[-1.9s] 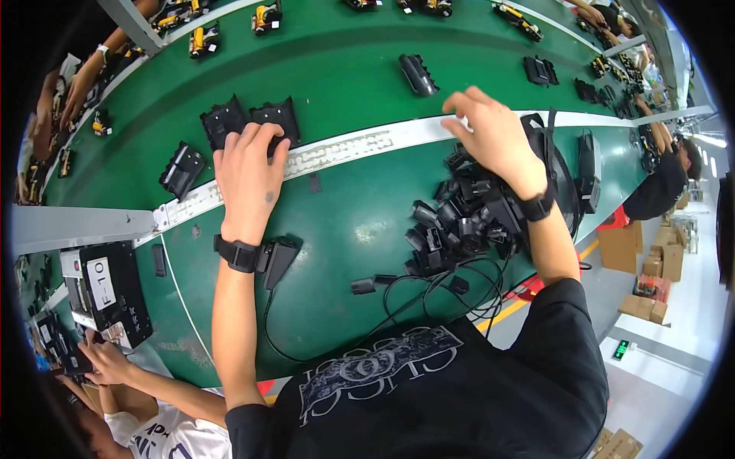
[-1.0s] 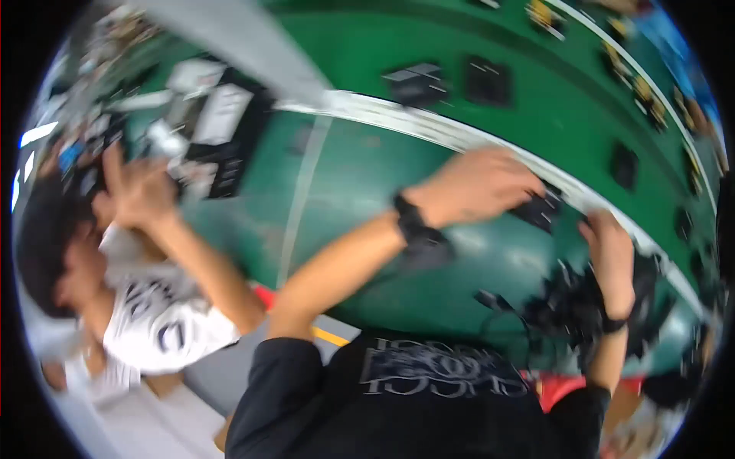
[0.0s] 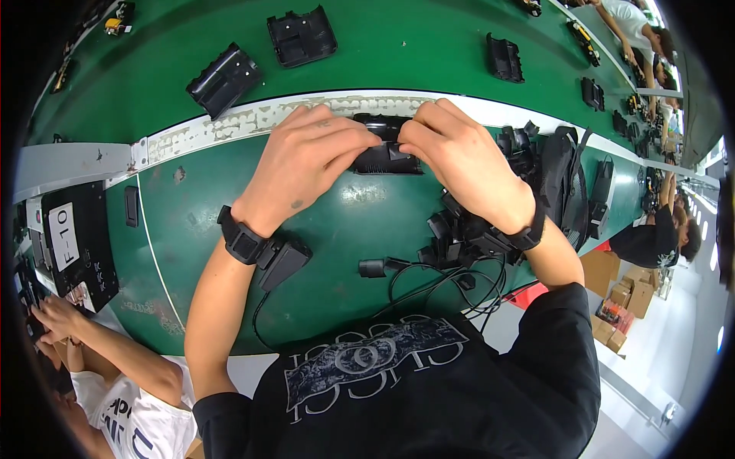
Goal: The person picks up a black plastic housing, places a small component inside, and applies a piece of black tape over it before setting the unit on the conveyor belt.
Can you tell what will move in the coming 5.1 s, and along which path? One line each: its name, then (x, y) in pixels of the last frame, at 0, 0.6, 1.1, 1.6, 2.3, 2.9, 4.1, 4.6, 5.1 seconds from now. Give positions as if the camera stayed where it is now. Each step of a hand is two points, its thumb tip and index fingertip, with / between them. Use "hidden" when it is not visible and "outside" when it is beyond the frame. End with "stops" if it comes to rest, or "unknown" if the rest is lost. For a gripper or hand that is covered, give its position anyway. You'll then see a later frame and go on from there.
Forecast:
black plastic housing: (385, 146) (390, 146) (461, 85) (555, 64) stops
black plastic housing: (302, 37) (302, 37) (302, 37) (386, 28) (396, 140) (391, 95) (406, 162) (406, 166) (418, 170)
left hand: (359, 150)/(368, 142) (355, 146)/(370, 135) (305, 60)/(328, 35) (342, 60)/(348, 49) (349, 173)/(360, 148) (393, 152)/(387, 131) (378, 162)/(378, 156) (382, 163)/(382, 157) (383, 133)/(382, 117)
right hand: (405, 153)/(408, 139) (402, 147)/(404, 138) (435, 90)/(442, 82) (488, 153)/(487, 136) (461, 141)/(454, 128) (435, 147)/(439, 136) (418, 172)/(413, 162) (419, 164)/(415, 154) (419, 150)/(421, 143)

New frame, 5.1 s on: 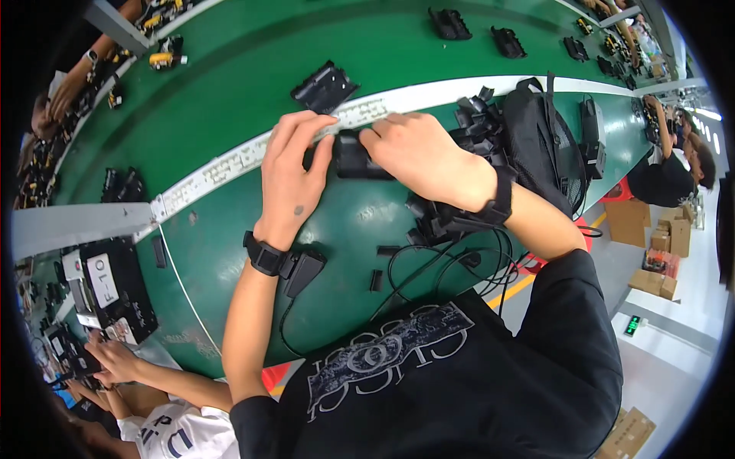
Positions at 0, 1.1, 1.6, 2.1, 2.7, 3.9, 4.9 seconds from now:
black plastic housing: (358, 156) (426, 53) stops
black plastic housing: (324, 88) (330, 139) (318, 142) (316, 144) (318, 156) (315, 161) (325, 57)
black plastic housing: (131, 186) (131, 186) (131, 186) (131, 186) (131, 186) (131, 186) (198, 136)
small black component: hidden hidden (386, 156) (377, 143) (381, 148) hidden hidden
left hand: (342, 142)/(338, 129) (319, 186)/(321, 173) (321, 187)/(322, 174) (322, 187)/(323, 175) (325, 191)/(326, 182) (327, 193)/(327, 187) (210, 161)/(193, 143)
right hand: (382, 147)/(381, 140) (446, 114)/(450, 106) (384, 138)/(387, 125) (383, 146)/(377, 131) (379, 144)/(372, 143) (360, 153)/(356, 145) (456, 101)/(459, 89)

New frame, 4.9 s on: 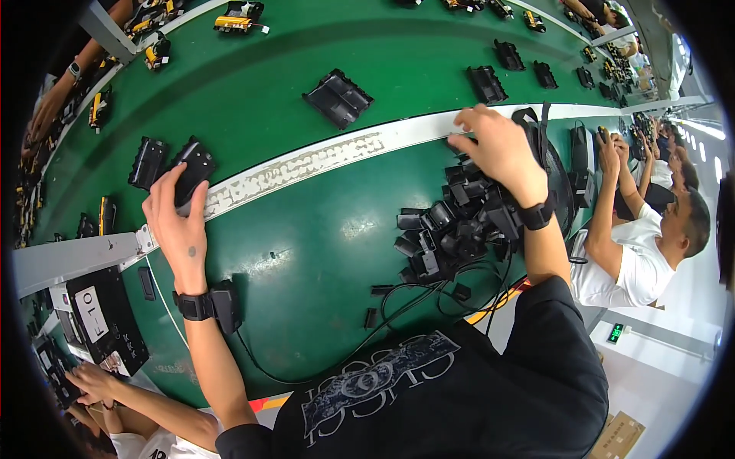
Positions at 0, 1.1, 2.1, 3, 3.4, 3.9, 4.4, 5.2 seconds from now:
black plastic housing: (192, 166) (281, 199) (295, 196) (290, 200) (322, 182) (333, 185) (339, 190) (385, 93)
black plastic housing: (147, 163) (147, 163) (147, 163) (147, 163) (147, 163) (147, 163) (147, 163) (275, 99)
left hand: (201, 184)/(184, 164) (323, 222)/(316, 175) (324, 221)/(315, 182) (321, 217)/(313, 183) (279, 180)/(264, 149) (327, 198)/(324, 180) (329, 191)/(327, 181) (274, 129)/(271, 113)
right hand: (457, 132)/(460, 119) (383, 171)/(395, 157) (361, 188)/(360, 178) (334, 182)/(333, 170) (344, 174)/(349, 160) (347, 188)/(351, 177) (356, 187)/(350, 175) (481, 132)/(476, 120)

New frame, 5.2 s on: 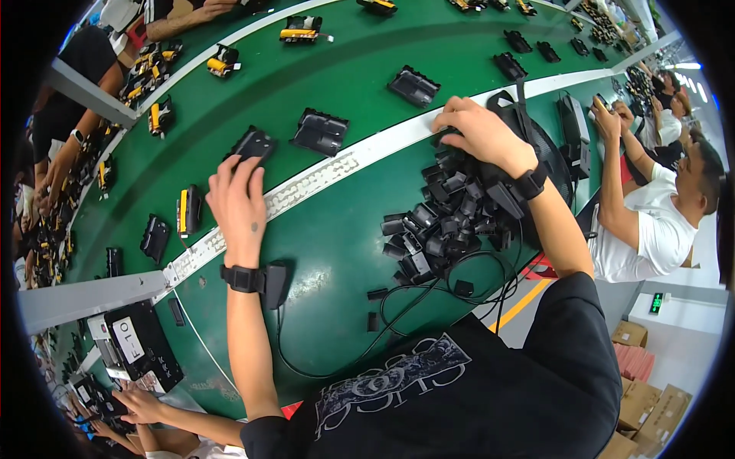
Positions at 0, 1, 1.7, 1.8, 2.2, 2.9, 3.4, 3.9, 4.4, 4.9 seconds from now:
black plastic housing: (250, 149) (293, 219) (293, 221) (293, 214) (335, 188) (360, 104) (371, 100) stops
black housing with yellow battery: (188, 210) (188, 210) (188, 210) (188, 210) (237, 178) (162, 151) (135, 174) (113, 196) (113, 196) (116, 181)
left hand: (259, 172)/(253, 160) (308, 247)/(309, 233) (312, 245)/(315, 234) (310, 240)/(311, 230) (262, 197)/(240, 179) (184, 156)/(174, 146) (137, 175)/(129, 173) (201, 172)/(194, 167) (157, 176)/(146, 174) (125, 180)/(116, 173)
right hand: (448, 132)/(439, 122) (319, 213)/(315, 204) (326, 213)/(327, 202) (326, 209)/(327, 197) (369, 189)/(373, 182) (391, 140)/(383, 120) (449, 164)/(449, 145) (441, 171)/(440, 161) (396, 177)/(397, 170) (401, 187)/(402, 181)

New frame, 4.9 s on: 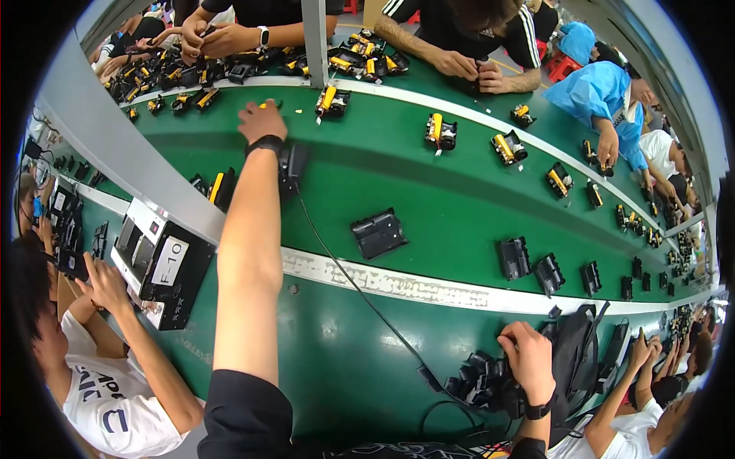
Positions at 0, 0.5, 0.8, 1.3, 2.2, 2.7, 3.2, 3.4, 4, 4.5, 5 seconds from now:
black plastic housing: (378, 233) (378, 233) (378, 233) (388, 227) (405, 287) (406, 290) (443, 235) (463, 243) (480, 251) stops
black housing with yellow battery: (266, 109) (263, 102) (283, 112) hidden hidden hidden hidden hidden hidden hidden hidden
black plastic housing: (247, 191) (247, 191) (247, 191) (247, 191) (247, 191) (247, 191) (247, 191) (341, 202) (415, 282) (416, 296) (414, 300)
left hand: (271, 117)/(268, 101) (273, 110)/(251, 95) (397, 176)/(388, 150) (389, 253)/(387, 239) (394, 313)/(389, 303) (395, 315)/(388, 307) (357, 250)/(354, 234) (334, 221)/(329, 202) (386, 301)/(391, 291) (389, 316)/(397, 306) (388, 320)/(396, 313)
right hand: (504, 338)/(509, 334) (510, 337)/(510, 331) (482, 325)/(482, 310) (460, 310)/(454, 301) (420, 293)/(421, 286) (420, 297)/(423, 290) (454, 255)/(459, 249) (480, 254)/(484, 246) (461, 354)/(466, 343) (444, 320)/(447, 314) (421, 301)/(427, 296)

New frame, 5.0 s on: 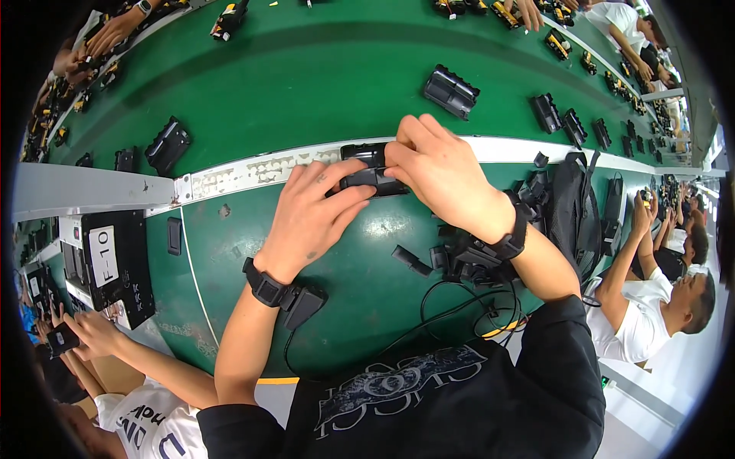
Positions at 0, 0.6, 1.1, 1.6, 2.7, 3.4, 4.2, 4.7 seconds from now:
black plastic housing: (373, 169) (348, 171) (394, 191) (447, 102) (465, 84) stops
black plastic housing: (168, 145) (168, 145) (168, 145) (168, 145) (316, 162) (294, 161) (283, 164) (303, 155)
left hand: (359, 206)/(364, 194) (388, 198)/(392, 180) (422, 205)/(433, 176) (300, 126)/(288, 89) (361, 186)/(362, 149) (345, 180)/(323, 135) (340, 179)/(315, 148) (338, 180)/(317, 146)
right hand: (391, 172)/(397, 163) (405, 167)/(410, 152) (443, 177)/(453, 170) (467, 127)/(474, 119) (498, 212)/(487, 202) (433, 189)/(418, 177) (343, 145)/(339, 135) (343, 138)/(333, 131)

